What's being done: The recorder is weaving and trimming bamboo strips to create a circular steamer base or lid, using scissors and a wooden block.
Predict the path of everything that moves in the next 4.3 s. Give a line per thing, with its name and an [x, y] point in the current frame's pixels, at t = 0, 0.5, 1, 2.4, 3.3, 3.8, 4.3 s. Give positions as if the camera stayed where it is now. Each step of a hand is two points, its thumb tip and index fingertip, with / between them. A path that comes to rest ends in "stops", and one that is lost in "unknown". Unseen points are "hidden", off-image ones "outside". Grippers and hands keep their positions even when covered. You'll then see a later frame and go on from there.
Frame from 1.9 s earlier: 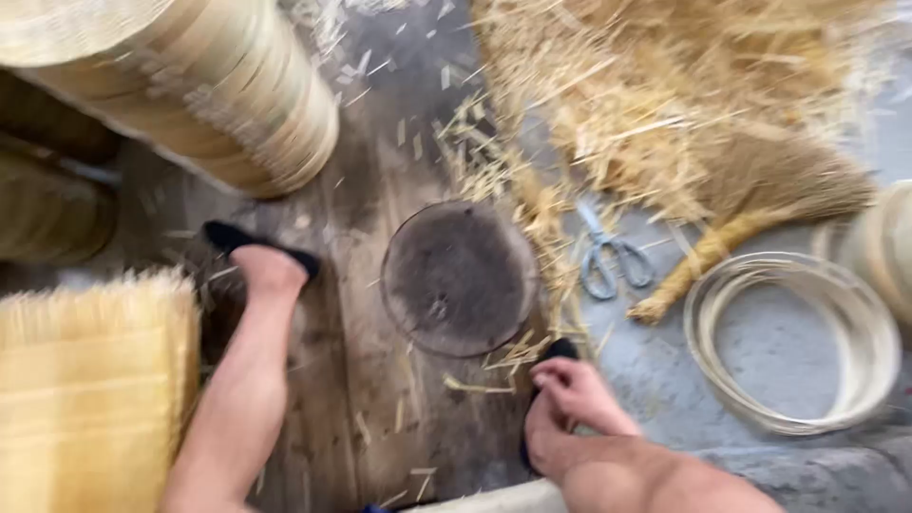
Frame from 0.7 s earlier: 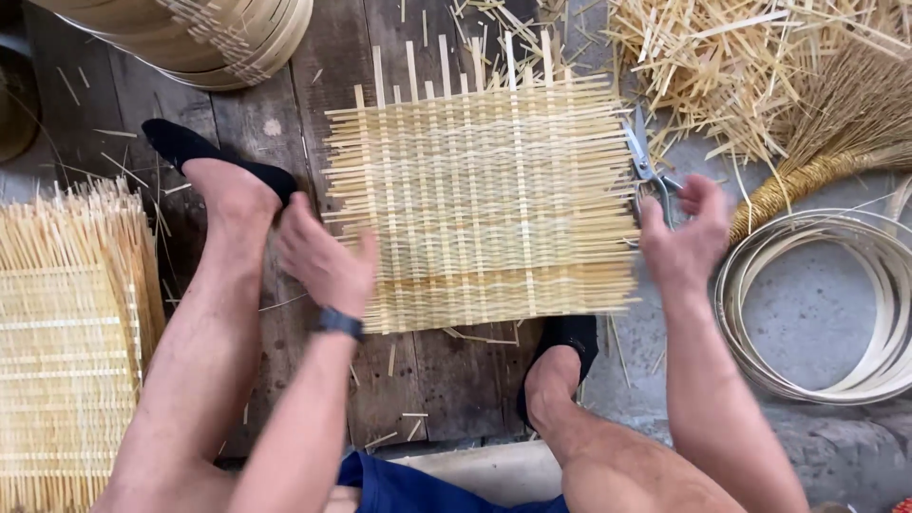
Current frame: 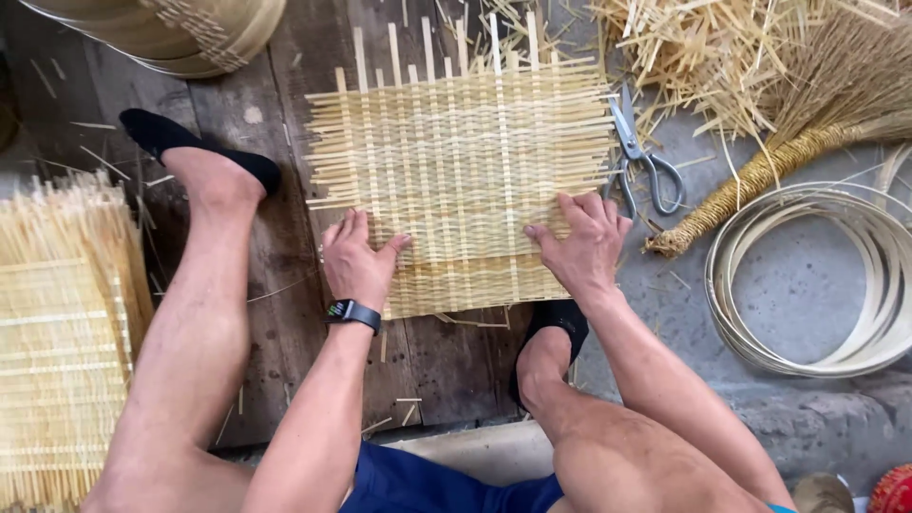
thin bamboo hoop: hidden [868, 285] [872, 276] [422, 153] [455, 205] [457, 204] [451, 213]
left hand: [409, 239]/[356, 210] [458, 296]/[455, 292] [482, 318]/[487, 328] [274, 164]/[305, 163] [363, 229]/[356, 219] [369, 224]/[360, 216] [365, 230]/[355, 223]
right hand: [528, 230]/[558, 197] [584, 222]/[612, 200] [776, 292]/[776, 302] [586, 116]/[589, 97] [555, 190]/[564, 176] [556, 187]/[565, 177] [543, 194]/[560, 172]

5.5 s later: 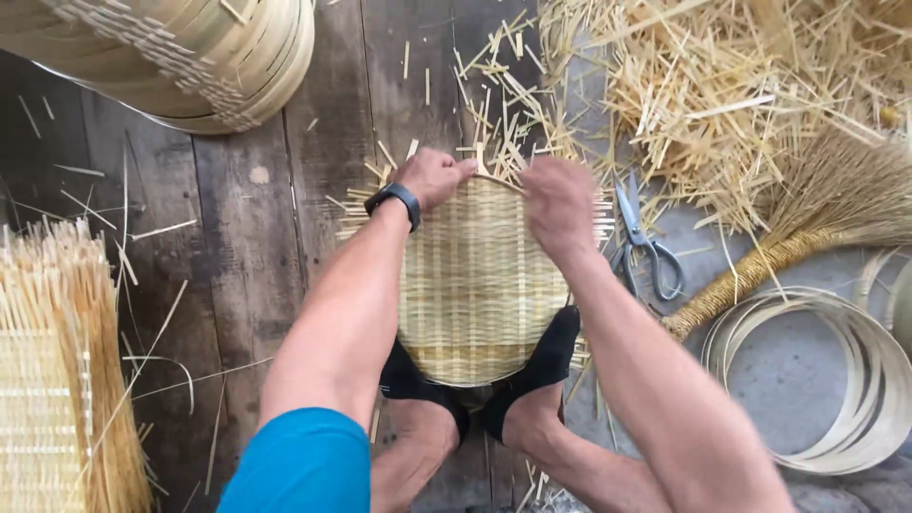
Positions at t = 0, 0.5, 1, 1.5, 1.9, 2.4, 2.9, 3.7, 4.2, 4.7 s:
woven bamboo mat: [477, 274] [471, 270] [475, 278] [465, 266] [484, 244] [461, 291] [466, 279] [442, 296] [442, 296] [453, 303]
thin bamboo hoop: [477, 279] [471, 271] [475, 280] [465, 266] [484, 244] [455, 288] [462, 273] [437, 291] [437, 291] [451, 300]
round wooden mold with two cleats: hidden hidden hidden hidden hidden [455, 287] [462, 272] [437, 291] [437, 291] [451, 300]
metal scissors: [640, 242] [640, 242] [640, 242] [640, 242] [640, 242] [640, 242] [640, 242] [630, 245] [584, 328] [562, 272]
left hand: [476, 161]/[453, 187] [431, 178]/[421, 190] [388, 215]/[383, 210] [362, 244]/[351, 247] [314, 264]/[336, 251] [337, 256]/[335, 239] [452, 306]/[401, 254] [488, 317]/[448, 262] [491, 315]/[453, 257] [496, 321]/[461, 255]
right hand: [538, 166]/[534, 169] [548, 182]/[545, 202] [607, 205]/[606, 214] [573, 280]/[584, 277] [608, 277]/[597, 275] [613, 274]/[597, 260] [478, 284]/[478, 223] [614, 293]/[658, 257] [570, 349]/[597, 321] [560, 290]/[597, 274]

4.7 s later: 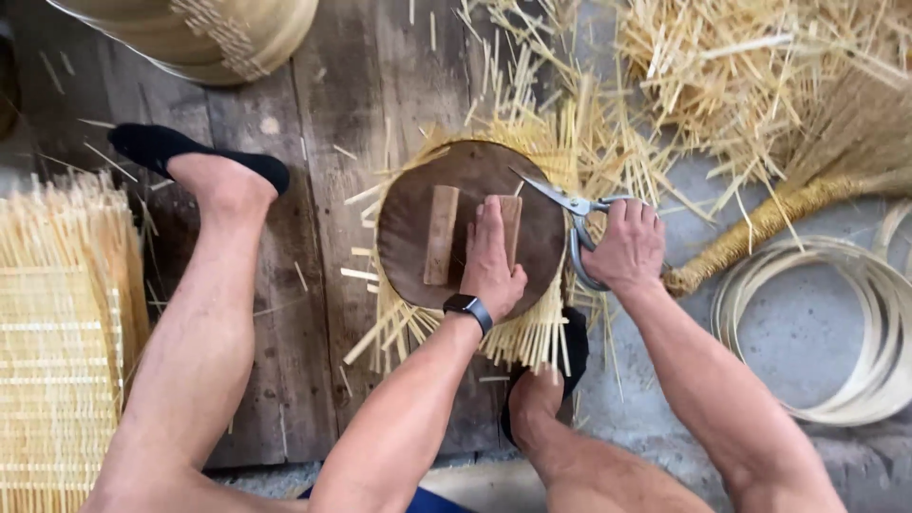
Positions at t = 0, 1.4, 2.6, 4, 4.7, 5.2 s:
woven bamboo mat: [473, 235] [462, 230] [458, 243] [461, 243] [453, 231] [457, 240]
round wooden mold with two cleats: [472, 232] [467, 227] [463, 244] [459, 244] [451, 230] [455, 240]
metal scissors: [581, 211] [583, 200] [575, 201] [561, 190] [589, 198] [576, 202]
left hand: [515, 258]/[481, 188] [463, 289]/[508, 238] [479, 286]/[455, 284] [475, 292]/[485, 225] [508, 288]/[483, 256] [491, 309]/[473, 272]
right hand: [579, 231]/[617, 213] [597, 217]/[617, 197] [595, 218]/[606, 205] [571, 216]/[603, 185] [607, 216]/[615, 206] [588, 219]/[615, 203]

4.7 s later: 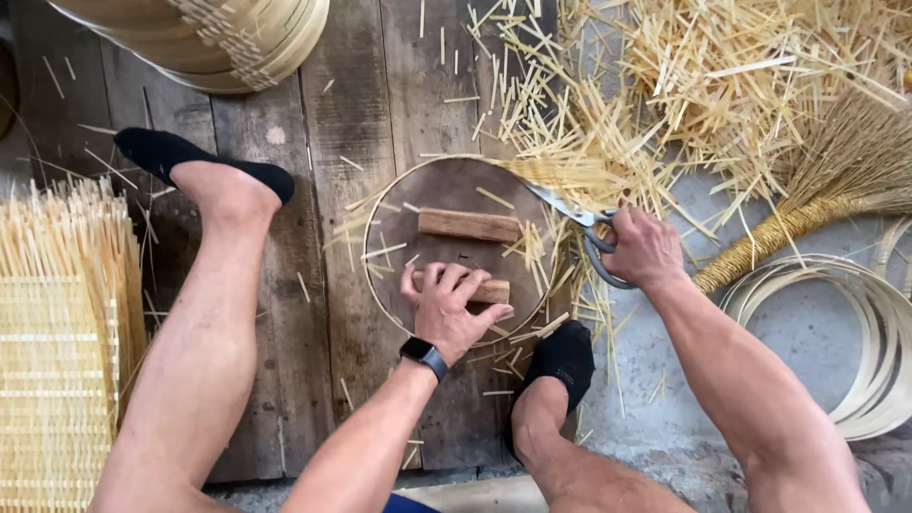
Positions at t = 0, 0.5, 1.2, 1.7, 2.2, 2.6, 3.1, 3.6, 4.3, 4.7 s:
woven bamboo mat: [459, 252] [462, 261] [463, 260] hidden hidden hidden hidden hidden [466, 230] [547, 209]
thin bamboo hoop: [459, 252] [462, 261] [463, 260] [465, 264] [466, 266] [465, 266] [472, 247] [475, 249] [476, 235] [560, 230]
round wooden mold with two cleats: [459, 252] [462, 262] [465, 261] [471, 258] [471, 258] [471, 258] [471, 258] [472, 253] [503, 264] [627, 340]
metal scissors: [590, 221] [577, 225] [583, 214] [629, 183] [651, 197] stops
left hand: [512, 309]/[487, 277] [494, 330]/[477, 292] [470, 344]/[464, 304] [478, 307]/[461, 292] [522, 183]/[507, 178] [511, 174]/[504, 172] [382, 229]/[376, 231] [413, 316]/[408, 317] [443, 291]/[415, 270] [510, 278]/[502, 221]
right hand: [607, 238]/[615, 229] [589, 242]/[615, 226] [595, 236]/[615, 234] [616, 218]/[640, 212] [551, 260]/[559, 262] [550, 258]/[559, 258] [559, 257]/[566, 250] [553, 295]/[554, 294] [485, 253]/[508, 223] [521, 275]/[519, 245]

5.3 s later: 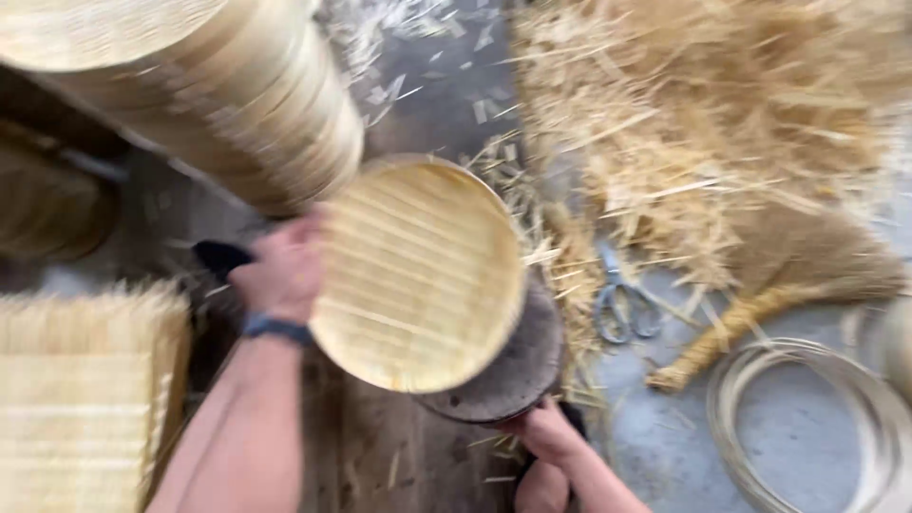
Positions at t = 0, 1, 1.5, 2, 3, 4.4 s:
woven bamboo mat: [415, 275] [457, 139] hidden hidden hidden hidden
thin bamboo hoop: [415, 275] [449, 143] hidden hidden hidden hidden
round wooden mold with two cleats: [484, 349] [448, 334] [446, 327] [446, 327] [446, 327] hidden
woven bamboo mat: [74, 420] [74, 420] [74, 420] [74, 420] [306, 293] [457, 282]
left hand: [324, 208]/[311, 227] [363, 242]/[379, 232] [154, 45]/[147, 55] unknown
right hand: [505, 399]/[498, 382] [514, 401]/[506, 413] [522, 395]/[517, 412] [523, 392]/[519, 403] [566, 321]/[533, 333] [649, 332]/[683, 321]

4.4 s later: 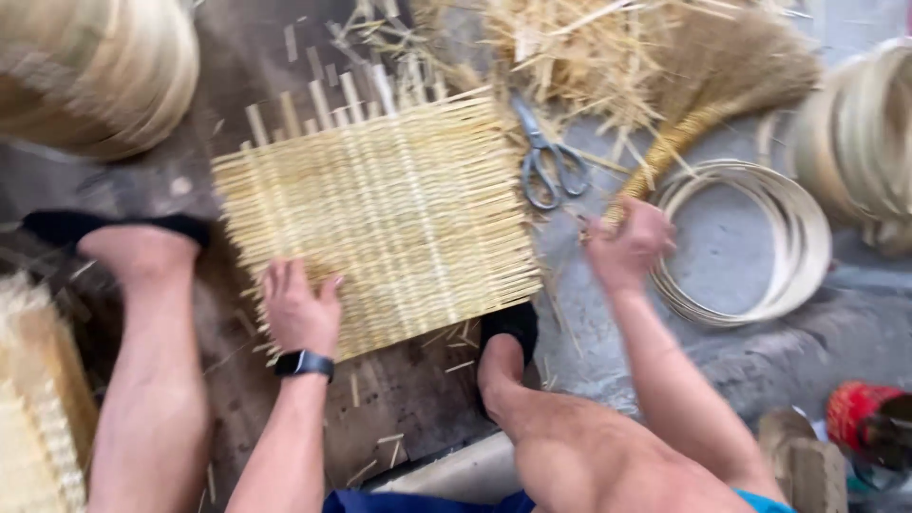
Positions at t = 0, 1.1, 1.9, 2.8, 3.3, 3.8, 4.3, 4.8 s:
woven bamboo mat: [378, 221] [379, 240] stops
thin bamboo hoop: [741, 239] [803, 203] [670, 157] [389, 159] [373, 218] [387, 227] [383, 229] [391, 237]
left hand: [338, 283]/[299, 263] [404, 245]/[352, 190] [405, 293]/[385, 248] [197, 200]/[243, 195] [173, 217]/[198, 229] [288, 261]/[277, 255] [294, 277]/[275, 260] [305, 282]/[291, 271]
right hand: [587, 230]/[620, 211] [779, 195]/[776, 204] [774, 224]/[791, 216] [529, 256]/[484, 223] [440, 145]/[417, 121] [472, 209]/[471, 180] [467, 212]/[474, 198] [471, 213]/[479, 201]

